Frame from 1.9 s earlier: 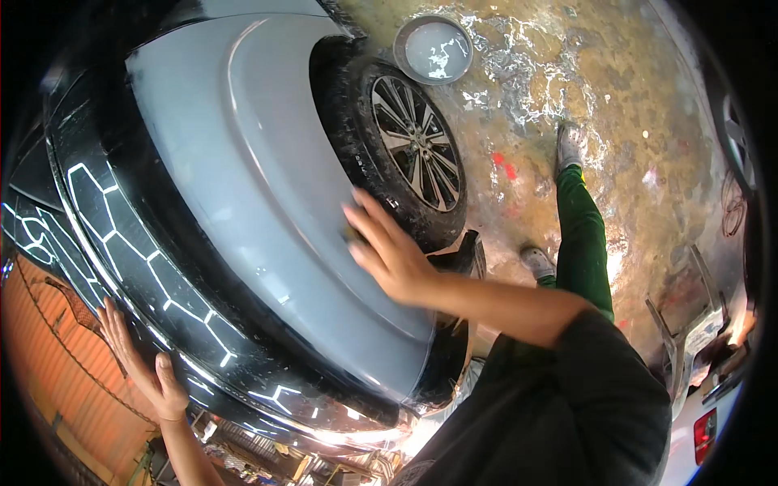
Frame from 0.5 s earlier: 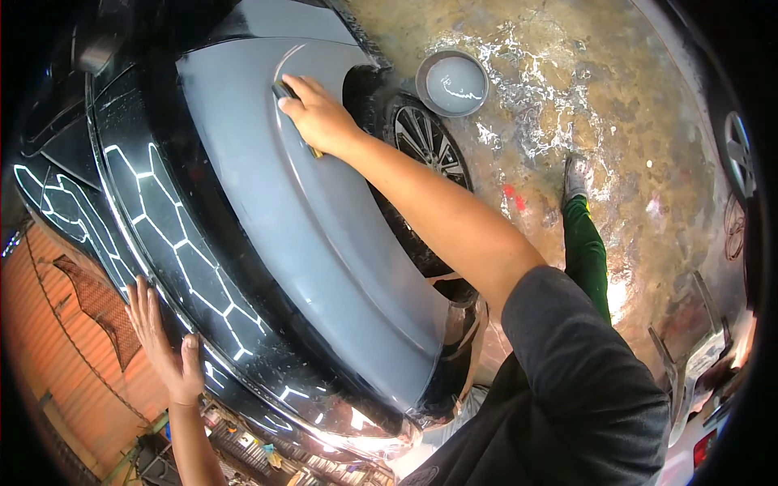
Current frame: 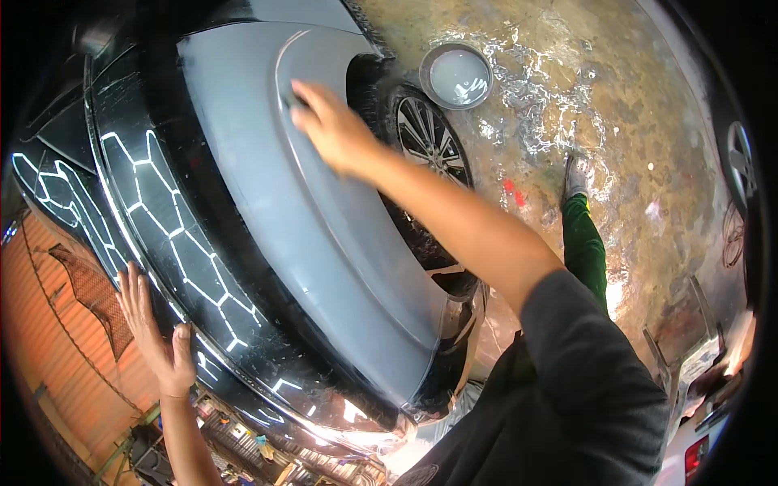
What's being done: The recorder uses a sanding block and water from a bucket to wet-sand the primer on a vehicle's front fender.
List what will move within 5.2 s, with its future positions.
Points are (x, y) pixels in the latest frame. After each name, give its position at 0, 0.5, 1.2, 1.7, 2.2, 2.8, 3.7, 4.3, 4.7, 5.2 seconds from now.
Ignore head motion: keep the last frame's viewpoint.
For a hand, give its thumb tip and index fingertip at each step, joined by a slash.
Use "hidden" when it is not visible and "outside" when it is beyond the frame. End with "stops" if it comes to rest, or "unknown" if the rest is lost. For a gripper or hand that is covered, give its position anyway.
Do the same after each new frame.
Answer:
black and yellow sanding block: (300, 107) (351, 226) (302, 87) (333, 195) (338, 69) (423, 109) (498, 277) (463, 308) (465, 309) (584, 265)
left hand: (182, 323)/(140, 271) (182, 329)/(137, 277) (185, 332)/(141, 278) (187, 334)/(142, 282) (201, 353)/(160, 309) (202, 331)/(167, 286) (173, 295)/(139, 259) (168, 285)/(132, 254) (167, 281)/(130, 250) (174, 322)/(129, 321)
right hand: (298, 124)/(299, 95) (348, 222)/(340, 182) (299, 102)/(300, 77) (335, 199)/(323, 159) (331, 69)/(315, 46) (377, 149)/(313, 148) (455, 299)/(405, 298) (466, 334)/(432, 317) (467, 338)/(431, 316) (579, 280)/(580, 233)

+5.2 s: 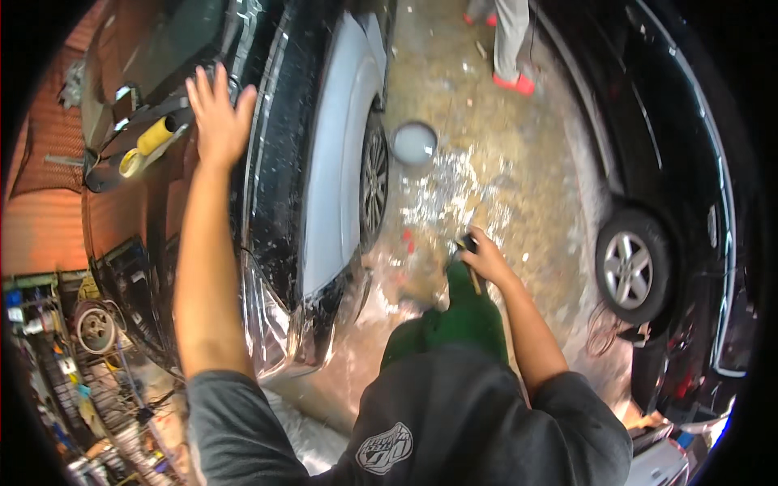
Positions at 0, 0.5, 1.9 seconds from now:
black and yellow sanding block: (469, 244) hidden (414, 141)
left hand: (258, 89)/(226, 60) (242, 277)/(208, 282) (209, 272)/(178, 290)
right hand: (464, 251)/(471, 225) (544, 260)/(549, 260) (415, 147)/(411, 135)

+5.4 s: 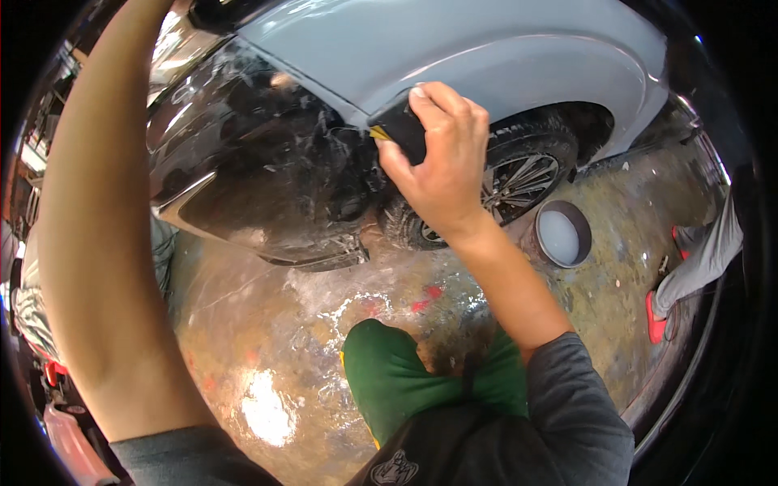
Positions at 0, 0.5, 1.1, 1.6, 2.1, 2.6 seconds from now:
black and yellow sanding block: (401, 128) (413, 217) (419, 274) (447, 114) (410, 121) (473, 96)
right hand: (399, 129)/(424, 83) (406, 262)/(411, 229) (419, 280)/(424, 249) (429, 121)/(467, 76) (405, 125)/(432, 84) (434, 104)/(474, 68)

